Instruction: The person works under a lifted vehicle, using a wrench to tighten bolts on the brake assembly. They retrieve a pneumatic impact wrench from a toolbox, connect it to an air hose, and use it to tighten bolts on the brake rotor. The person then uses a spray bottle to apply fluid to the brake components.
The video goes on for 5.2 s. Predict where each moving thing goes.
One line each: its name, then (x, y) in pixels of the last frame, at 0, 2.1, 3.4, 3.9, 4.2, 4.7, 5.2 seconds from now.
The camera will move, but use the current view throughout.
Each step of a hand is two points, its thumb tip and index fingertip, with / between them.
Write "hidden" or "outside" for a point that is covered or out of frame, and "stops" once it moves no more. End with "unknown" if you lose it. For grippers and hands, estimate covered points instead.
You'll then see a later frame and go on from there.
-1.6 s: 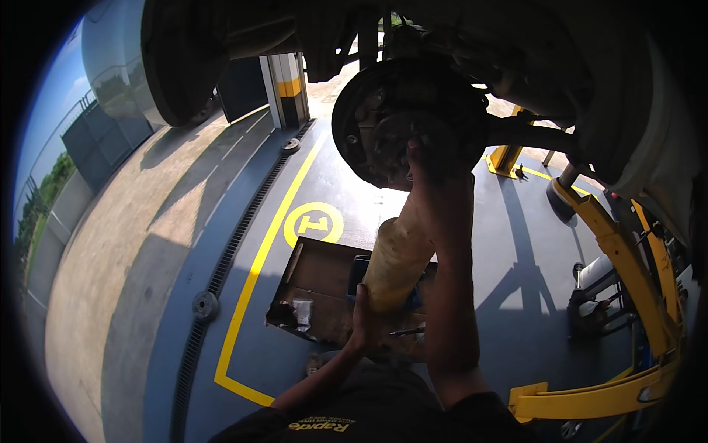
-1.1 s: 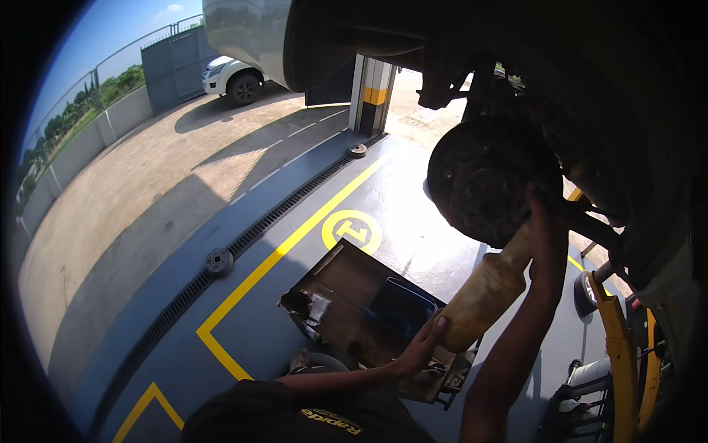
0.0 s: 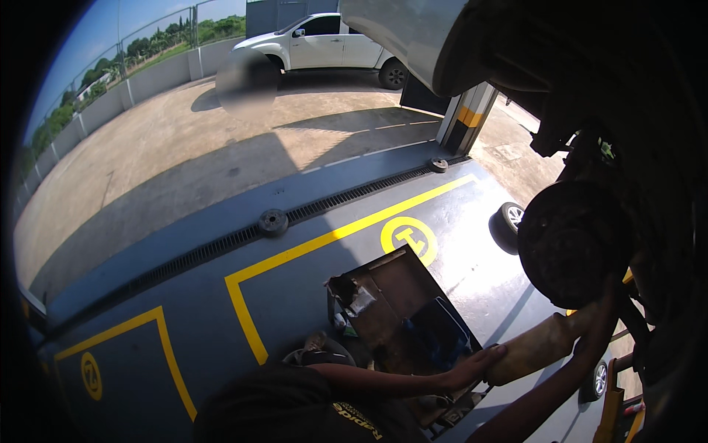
yellowish plastic spray bottle: (542, 343) (546, 376) (564, 336) (589, 363) (592, 368) (594, 351) (589, 334)
left hand: (500, 346)/(511, 353) (488, 403)/(501, 375) (496, 369)/(515, 326) (538, 419)/(551, 375) (544, 424)/(553, 380) (556, 408)/(558, 365) (553, 393)/(551, 353)
right hand: (611, 281)/(611, 276) (627, 306)/(637, 294) (624, 267)/(619, 263) (645, 259)/(636, 266) (647, 267)/(639, 266) (639, 235)/(635, 228) (622, 214)/(619, 217)

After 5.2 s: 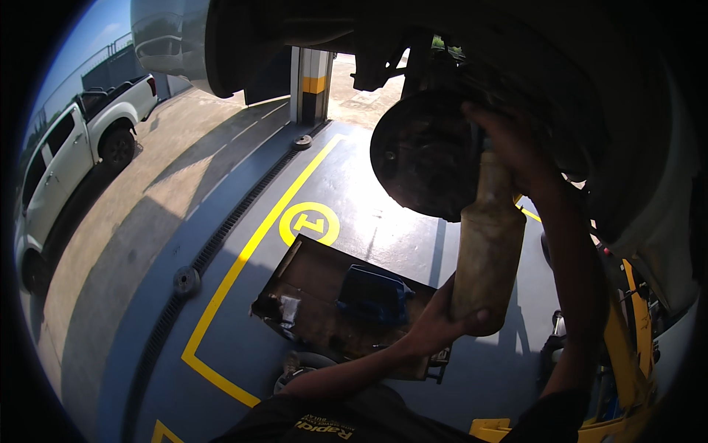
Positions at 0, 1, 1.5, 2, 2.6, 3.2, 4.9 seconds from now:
yellowish plastic spray bottle: (491, 241) (498, 274) (500, 287) (514, 281) (470, 300) (414, 304) (259, 252)
left hand: (487, 315)/(467, 271) (504, 320)/(501, 274) (472, 342)/(466, 296) (488, 343)/(484, 296) (446, 337)/(448, 308) (388, 333)/(389, 312) (287, 210)/(294, 199)
right hand: (465, 109)/(468, 111) (519, 135)/(510, 136) (512, 173)/(502, 171) (537, 173)/(526, 174) (513, 222)/(498, 230) (442, 249)/(441, 246) (393, 300)/(392, 304)

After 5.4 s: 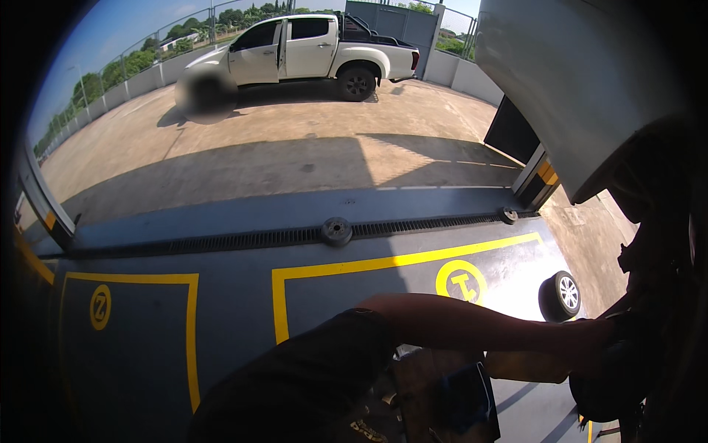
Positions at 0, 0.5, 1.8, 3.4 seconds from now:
yellowish plastic spray bottle: (537, 367) (564, 365) (574, 354) (571, 355)
left hand: (604, 370)/(616, 349) (632, 379)/(644, 354) (625, 368)/(618, 345) (634, 362)/(646, 340)

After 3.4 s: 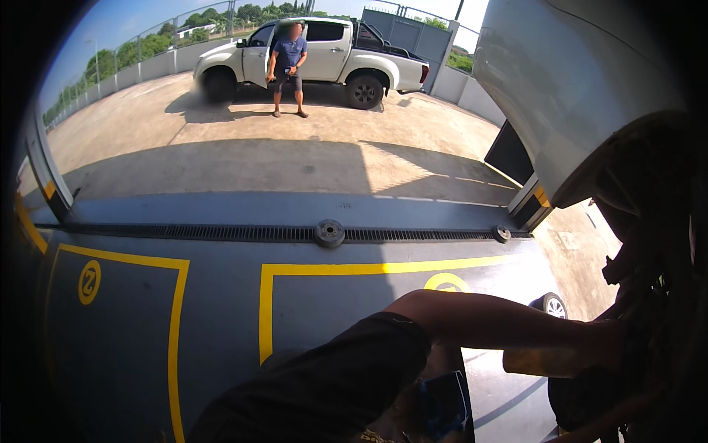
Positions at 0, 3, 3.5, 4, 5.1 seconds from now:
yellowish plastic spray bottle: (550, 361) (544, 357) (542, 353) (541, 366) (556, 347)
left hand: (616, 371)/(630, 350) (603, 376)/(607, 358) (605, 371)/(607, 354) (604, 393)/(606, 375) (608, 372)/(613, 346)

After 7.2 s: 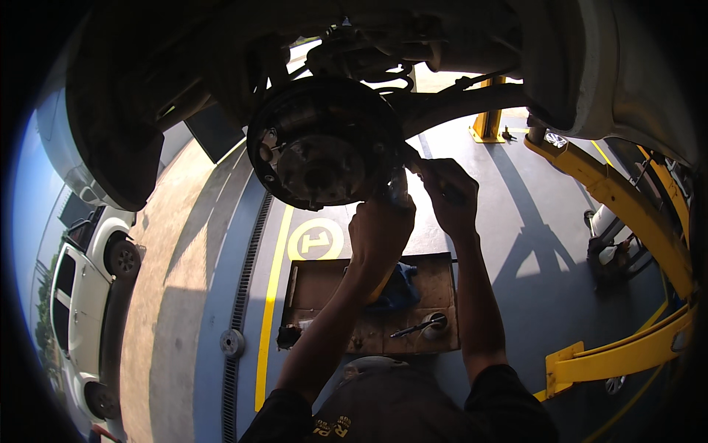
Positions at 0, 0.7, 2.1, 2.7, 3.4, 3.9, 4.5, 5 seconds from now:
yellowish plastic spray bottle: (378, 277) (367, 291) (254, 262) (271, 269) (244, 245) (237, 222) (238, 211) (247, 201)
small cleaning brush: (431, 177) (403, 202) (340, 225) (322, 228) (260, 207) (250, 124) (272, 84) (275, 71)
left hand: (408, 198)/(387, 178) (384, 232)/(374, 233) (306, 243)/(301, 235) (296, 239)/(299, 235) (259, 212)/(265, 208) (252, 182)/(257, 185) (259, 175)/(264, 155) (261, 147)/(277, 125)
right hand: (421, 169)/(420, 159) (408, 197)/(403, 192) (349, 223)/(349, 222) (328, 227)/(332, 222) (251, 187)/(261, 184) (239, 117)/(257, 113) (256, 78)/(276, 69) (255, 73)/(278, 63)

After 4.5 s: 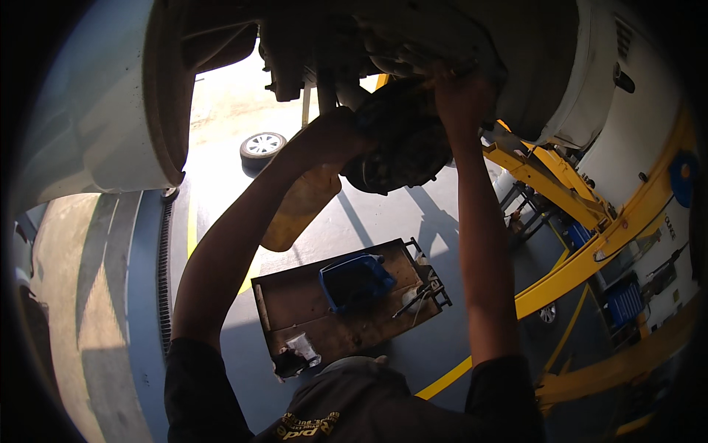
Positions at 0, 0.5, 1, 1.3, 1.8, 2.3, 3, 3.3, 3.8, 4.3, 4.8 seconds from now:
yellowish plastic spray bottle: (305, 197) (320, 184) (317, 181) (316, 180) (327, 183) (337, 190) (323, 203) (317, 210) (308, 226) (311, 239) (317, 258)
small cleaning brush: (442, 78) (449, 70) (459, 63) (457, 70) (455, 63) (478, 90) (473, 104) (471, 106) (443, 144) (395, 199) (407, 202)
left hand: (374, 151)/(363, 132) (391, 122)/(378, 106) (394, 118)/(384, 111) (397, 120)/(387, 109) (409, 131)/(392, 102) (421, 137)/(409, 117) (396, 152)/(381, 151) (400, 150)/(392, 153) (383, 164)/(366, 171) (374, 175)/(359, 183) (365, 204)/(353, 210)
right hand: (430, 65)/(446, 68) (431, 60)/(444, 64) (444, 55)/(457, 62) (441, 57)/(456, 60) (446, 61)/(456, 63) (465, 78)/(473, 79) (457, 95)/(460, 101) (448, 98)/(451, 105) (420, 134)/(430, 130) (390, 188)/(395, 186) (398, 192)/(405, 188)

